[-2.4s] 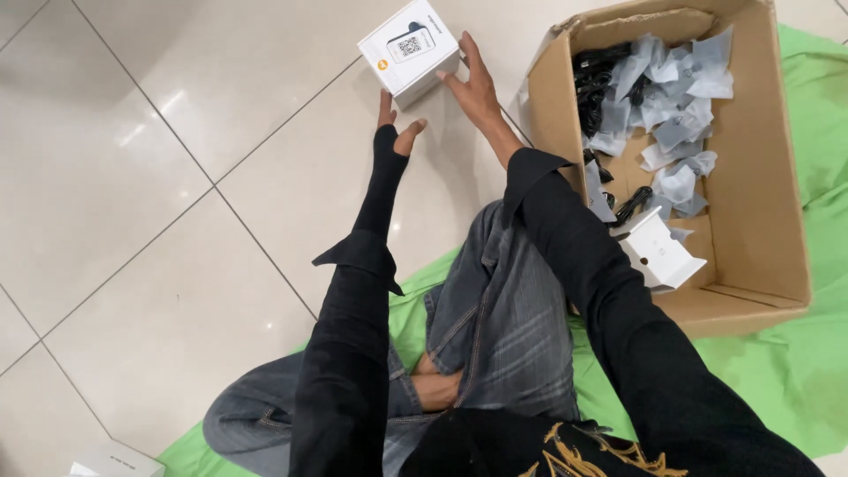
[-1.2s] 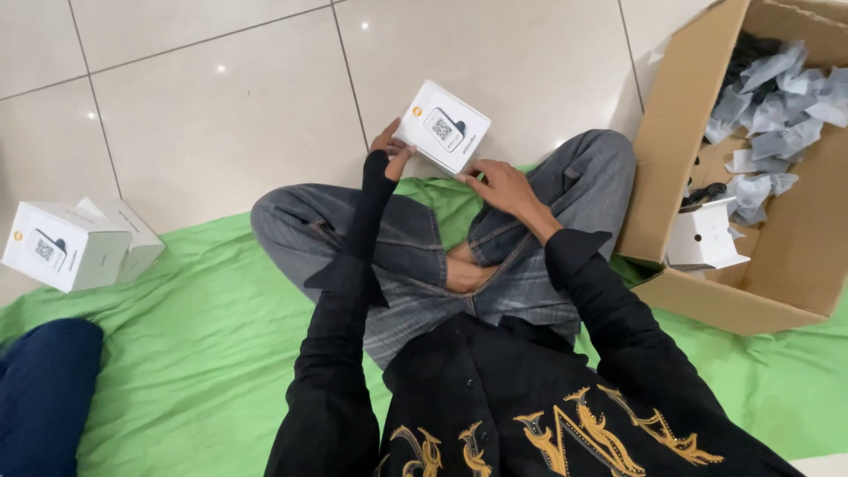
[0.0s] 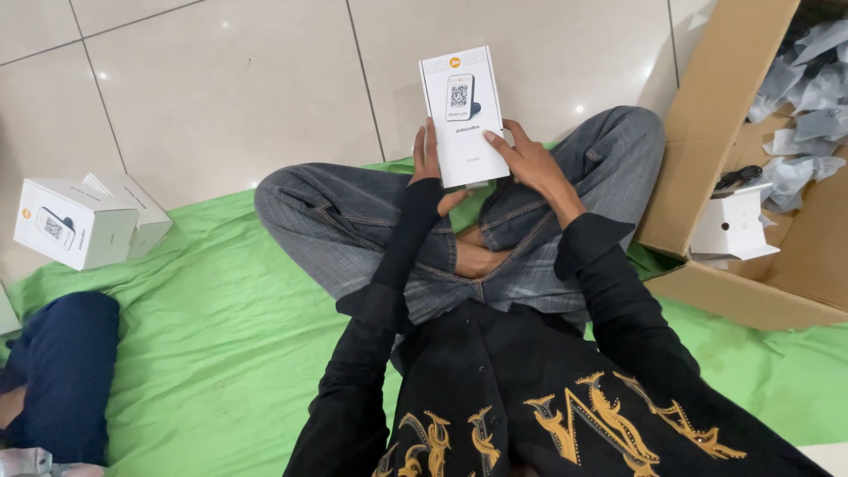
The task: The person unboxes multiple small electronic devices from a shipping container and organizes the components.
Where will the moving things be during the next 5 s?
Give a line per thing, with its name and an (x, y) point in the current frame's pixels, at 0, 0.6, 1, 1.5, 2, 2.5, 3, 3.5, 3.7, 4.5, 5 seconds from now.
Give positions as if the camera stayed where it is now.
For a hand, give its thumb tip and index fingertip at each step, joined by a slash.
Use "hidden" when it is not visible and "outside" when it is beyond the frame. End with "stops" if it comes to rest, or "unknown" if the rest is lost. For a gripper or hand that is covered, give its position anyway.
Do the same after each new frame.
white cardboard insert: hidden hidden (461, 104) (461, 104) (459, 116) (489, 95) (574, 88) stops
coiled black cable: hidden hidden hidden hidden hidden hidden hidden hidden hidden (701, 64) (728, 63)
left hand: (467, 184)/(428, 119) (450, 143)/(448, 130) (440, 106)/(420, 117) outside (451, 146)/(450, 90) (469, 125)/(474, 69) (574, 108)/(615, 46) (733, 124)/(797, 82) (716, 114)/(748, 76) (692, 91)/(697, 74) (697, 114)/(717, 104)
right hand: (489, 133)/(503, 124) (508, 116)/(501, 106) (498, 131)/(499, 105) (498, 129)/(497, 103) (474, 137)/(461, 89) (506, 121)/(495, 66) (615, 102)/(632, 51) (810, 96)/outside (766, 108)/(799, 82) (746, 120)/(777, 113) (735, 127)/(758, 110)

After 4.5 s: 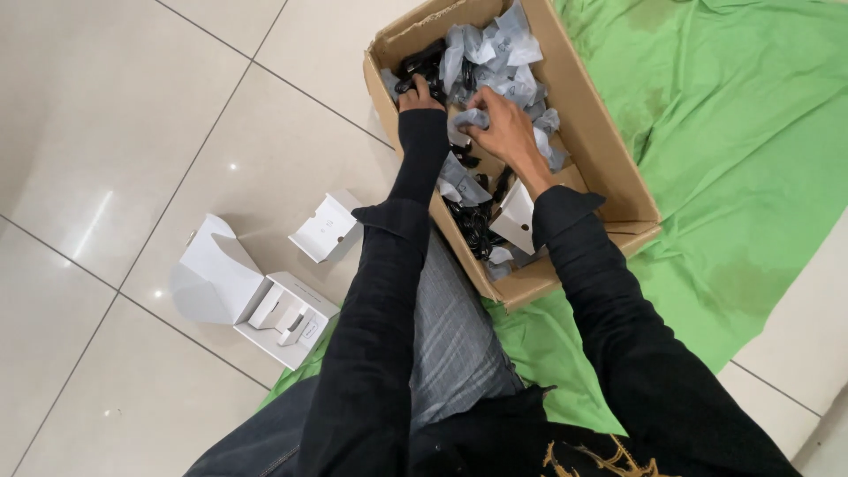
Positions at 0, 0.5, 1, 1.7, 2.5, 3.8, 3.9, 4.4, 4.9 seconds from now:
coiled black cable: (413, 87) (420, 85) (429, 90) (402, 252) (267, 307) (284, 295) stops
plastic-wrapped adapter: (470, 121) (470, 124) (470, 134) (441, 209) (296, 301) (275, 319) (275, 316) (273, 314) (269, 307)
left hand: (428, 108)/(420, 94) (440, 131)/(445, 114) (443, 120)/(443, 113) (387, 270)/(383, 248) (270, 327)/(245, 312) (238, 336)/(199, 310) (243, 330)/(214, 299) (295, 335)/(227, 302) (279, 317)/(224, 298)
right hand: (461, 128)/(475, 105) (462, 134)/(466, 108) (469, 148)/(465, 122) (450, 226)/(445, 203) (303, 326)/(299, 304) (284, 336)/(257, 325) (286, 331)/(260, 320) (278, 333)/(253, 320) (276, 322)/(249, 313)

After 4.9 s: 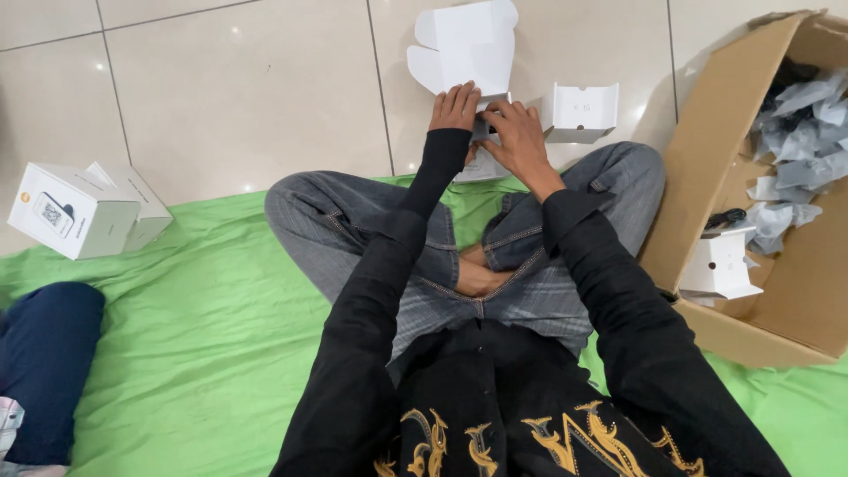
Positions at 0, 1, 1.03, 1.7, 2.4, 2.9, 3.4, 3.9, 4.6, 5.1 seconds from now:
white cardboard insert: (584, 111) (584, 111) (586, 108) (576, 110) (476, 119) (482, 125) (492, 130) stops
left hand: (473, 143)/(476, 88) (481, 152)/(487, 100) (486, 153)/(490, 99) (520, 150)/(524, 81) (458, 155)/(445, 97) (461, 133)/(447, 106) (446, 98)/(437, 86) (423, 77)/(440, 77) (451, 106)/(461, 95) (443, 117)/(439, 102)
right hand: (483, 142)/(481, 116) (596, 138)/(624, 74) (598, 141)/(629, 76) (585, 146)/(595, 84) (504, 146)/(508, 79) (505, 125)/(507, 96) (519, 89)/(512, 80) (522, 65)/(501, 78) (521, 98)/(508, 88) (518, 101)/(512, 87)

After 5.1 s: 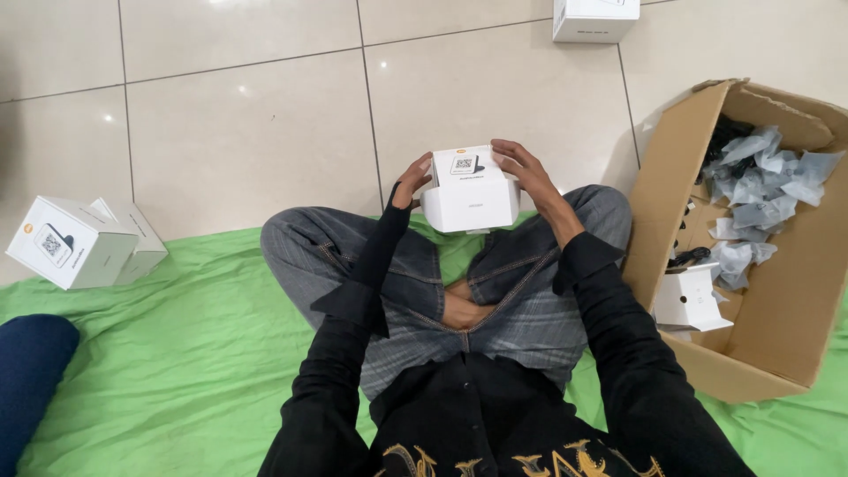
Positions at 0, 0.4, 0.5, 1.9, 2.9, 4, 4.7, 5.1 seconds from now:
white product box: (470, 191) (471, 187) (467, 188) (466, 202) (471, 175) (464, 151) (464, 138) (362, 128)
left hand: (431, 169)/(428, 155) (434, 209)/(435, 160) (438, 209)/(433, 155) (443, 201)/(424, 171) (456, 220)/(439, 196) (448, 197)/(430, 143) (457, 176)/(431, 133) (358, 140)/(343, 127)
right hand: (499, 156)/(494, 144) (519, 138)/(496, 136) (525, 133)/(496, 132) (485, 197)/(500, 158) (493, 209)/(502, 182) (491, 199)/(493, 139) (490, 163)/(501, 138) (388, 134)/(391, 122)

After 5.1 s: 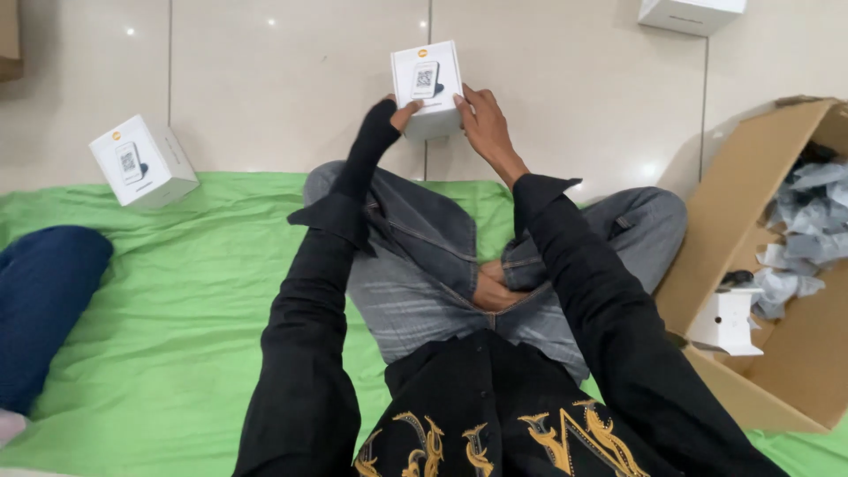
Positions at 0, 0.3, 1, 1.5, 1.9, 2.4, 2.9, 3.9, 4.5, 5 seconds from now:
white product box: (428, 89) (231, 115) (76, 183) stops
white product box: (689, 16) (689, 16) (689, 16) (689, 16) outside (639, 29) (535, 143) (505, 151) (515, 159) (505, 176)
left hand: (423, 100)/(407, 83) (230, 145)/(225, 136) (201, 165)/(144, 152) (510, 30)/outside (629, 54)/(611, 24) (585, 67)/(573, 12) (468, 174)/(453, 146) (474, 175)/(452, 174) (488, 221)/(463, 185) (477, 216)/(483, 205)
right hand: (456, 101)/(459, 87) (261, 120)/(261, 95) (229, 190)/(195, 161) (521, 37)/outside (675, 57)/(727, 21) (625, 94)/(658, 54) (550, 176)/(556, 155) (515, 191)/(525, 184) (527, 203)/(546, 188) (532, 196)/(535, 184)

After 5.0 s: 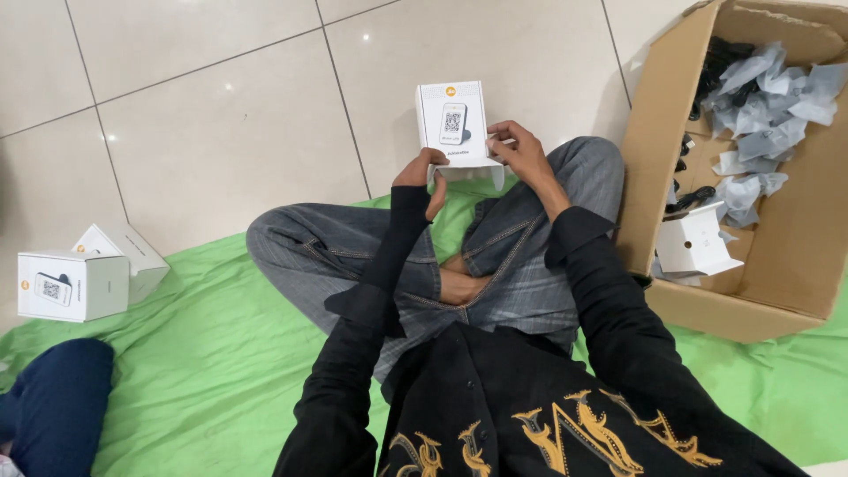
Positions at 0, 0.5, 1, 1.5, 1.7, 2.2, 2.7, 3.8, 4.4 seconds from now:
white cardboard insert: hidden (446, 131) (446, 131) (442, 135) (441, 133) (534, 104) (554, 109) stops
coiled black cable: hidden hidden hidden hidden hidden hidden hidden (756, 86) (454, 123)
plastic-wrapped adapter: hidden hidden hidden hidden hidden hidden hidden (743, 121) (557, 139)
left hand: (439, 174)/(441, 162) (395, 99)/(395, 82) (378, 32)/(342, 1) (435, 159)/(425, 111) (431, 160)/(423, 112) (512, 125)/(525, 68) (648, 128)/(688, 89) (744, 102)/(736, 89) (461, 127)/(455, 114)
right hand: (490, 141)/(490, 131) (483, 151)/(483, 135) (484, 148)/(483, 129) (461, 155)/(442, 109) (463, 153)/(442, 109) (547, 128)/(548, 73) (726, 122)/(767, 86) (730, 131)/(753, 121) (545, 146)/(563, 117)

